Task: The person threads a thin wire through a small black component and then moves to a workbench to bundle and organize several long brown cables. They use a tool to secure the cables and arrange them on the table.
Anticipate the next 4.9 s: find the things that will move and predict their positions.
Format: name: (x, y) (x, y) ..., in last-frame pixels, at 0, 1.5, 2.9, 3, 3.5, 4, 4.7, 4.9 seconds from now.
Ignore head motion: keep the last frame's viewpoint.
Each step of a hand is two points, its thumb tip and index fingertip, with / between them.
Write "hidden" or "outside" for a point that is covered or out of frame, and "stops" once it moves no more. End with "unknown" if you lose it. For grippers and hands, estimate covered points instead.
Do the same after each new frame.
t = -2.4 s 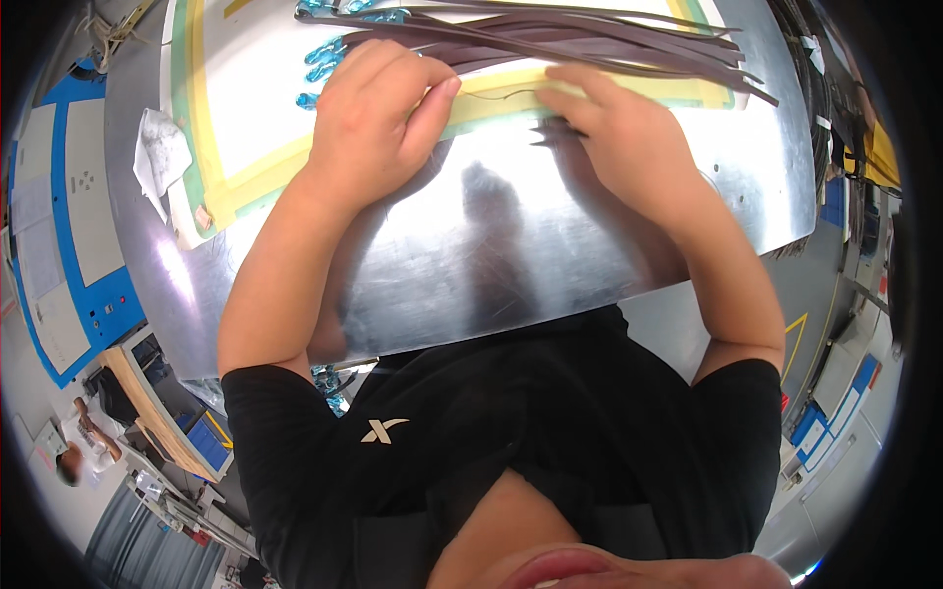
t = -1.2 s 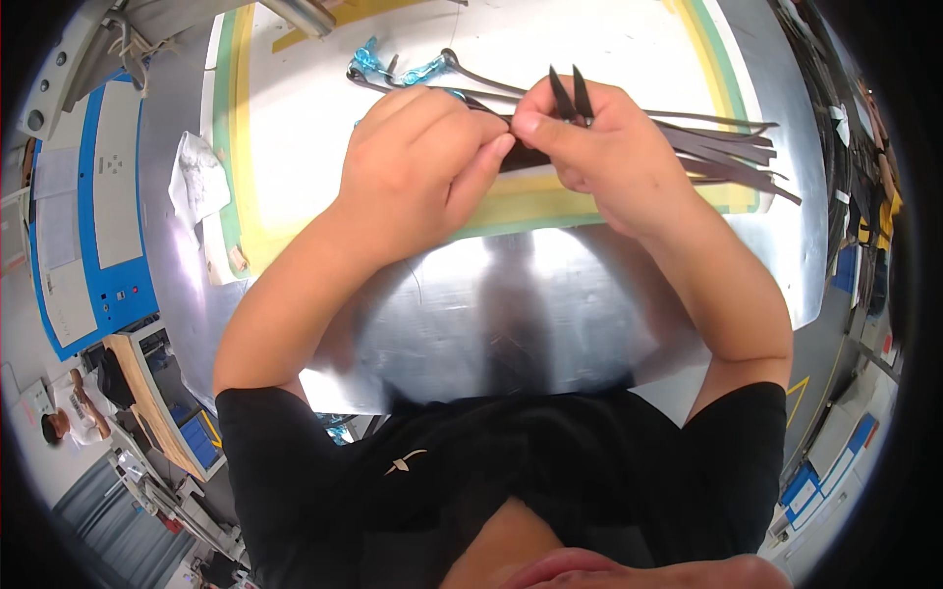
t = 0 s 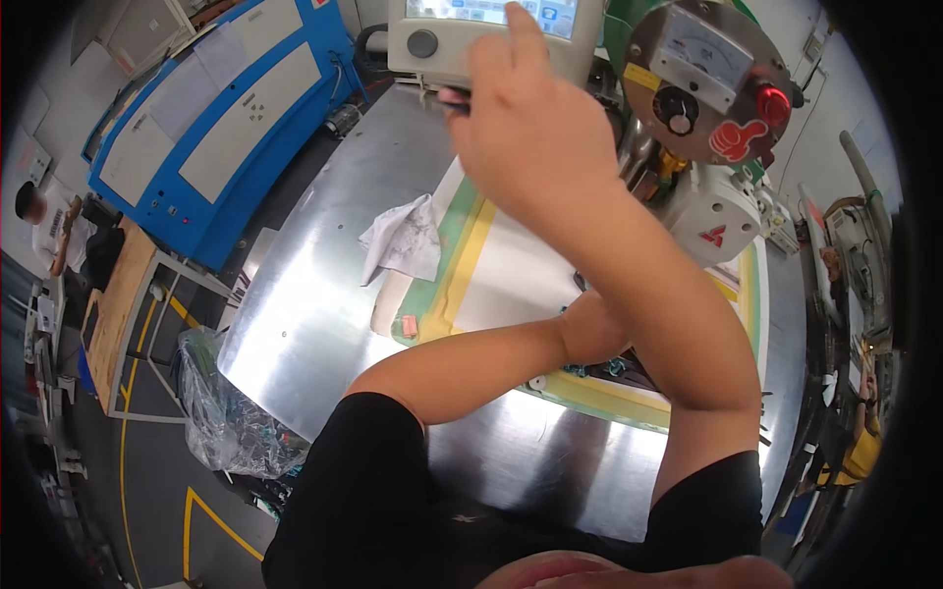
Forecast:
black thread snips: (455, 100) (681, 295) (672, 294) (672, 293) (672, 292) (674, 302) (669, 296) (669, 296)
left hand: (649, 332)/(663, 306) (629, 324)/(637, 308) (634, 320)/(640, 302) (634, 320)/(641, 302) (633, 321)/(644, 303) (627, 322)/(638, 298) stops
right hand: (485, 96)/(502, 77) (654, 293)/(656, 302) (652, 276)/(657, 284) (652, 276)/(657, 284) (652, 274)/(654, 281) (658, 270)/(657, 277) (653, 271)/(653, 266) (653, 270)/(653, 266)

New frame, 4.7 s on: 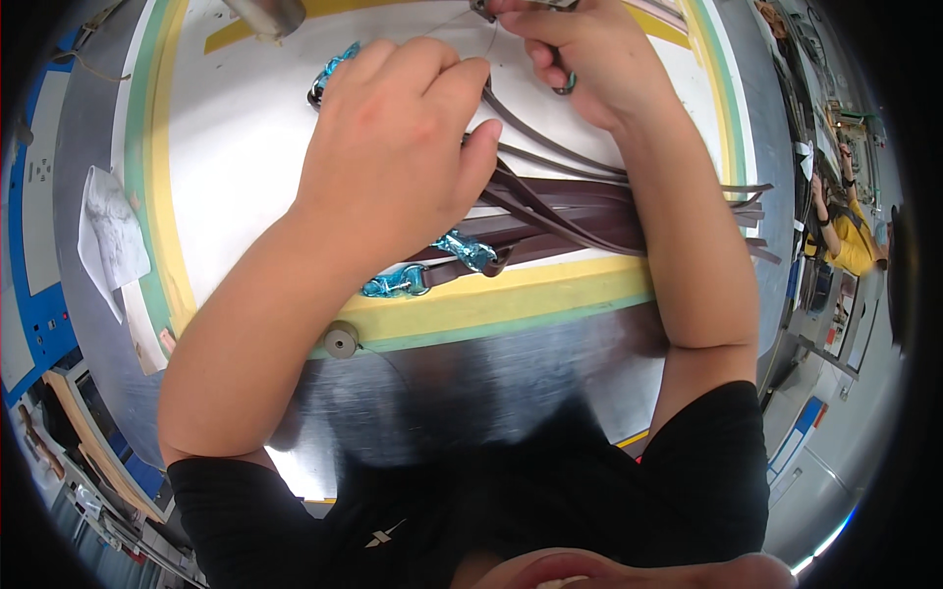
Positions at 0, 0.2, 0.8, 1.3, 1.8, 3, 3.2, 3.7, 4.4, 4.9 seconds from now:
black thread snips: (561, 52) (562, 52) (633, 69) (665, 233) (668, 184) hidden hidden hidden (606, 75) hidden
thin sewing thread: (449, 22) (450, 22) (532, 41) (559, 113) (583, 211) hidden hidden hidden hidden (548, 71)
left hand: (481, 126)/(484, 71) (481, 125)/(486, 71) (493, 133)/(511, 83) (534, 213)/(540, 202) (541, 267)/(559, 251) (541, 96)/(493, 22) (539, 90)/(492, 20) (548, 97)/(490, 20) (588, 228)/(612, 148) unknown
right hand: (506, 15)/(503, 7) (505, 13)/(504, 7) (616, 110)/(574, 87) (630, 259)/(593, 257) (605, 217)/(602, 208) outside outside (532, 1)/outside (570, 94)/(541, 80) (590, 153)/(576, 135)

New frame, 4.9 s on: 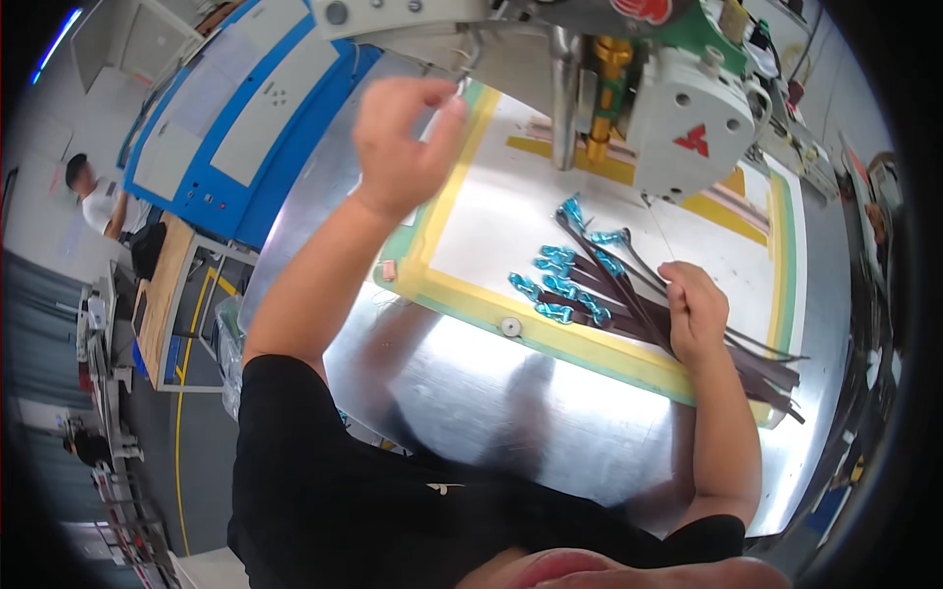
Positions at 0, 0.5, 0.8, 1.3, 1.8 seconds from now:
left hand: (461, 107)/(455, 88) (442, 13)/outside (443, 10)/outside (541, 243)/(539, 226) (501, 229)/(505, 222)
right hand: (670, 281)/(666, 272) (668, 280)/(668, 269) (663, 280)/(663, 269) (645, 290)/(647, 279) (630, 292)/(634, 283)

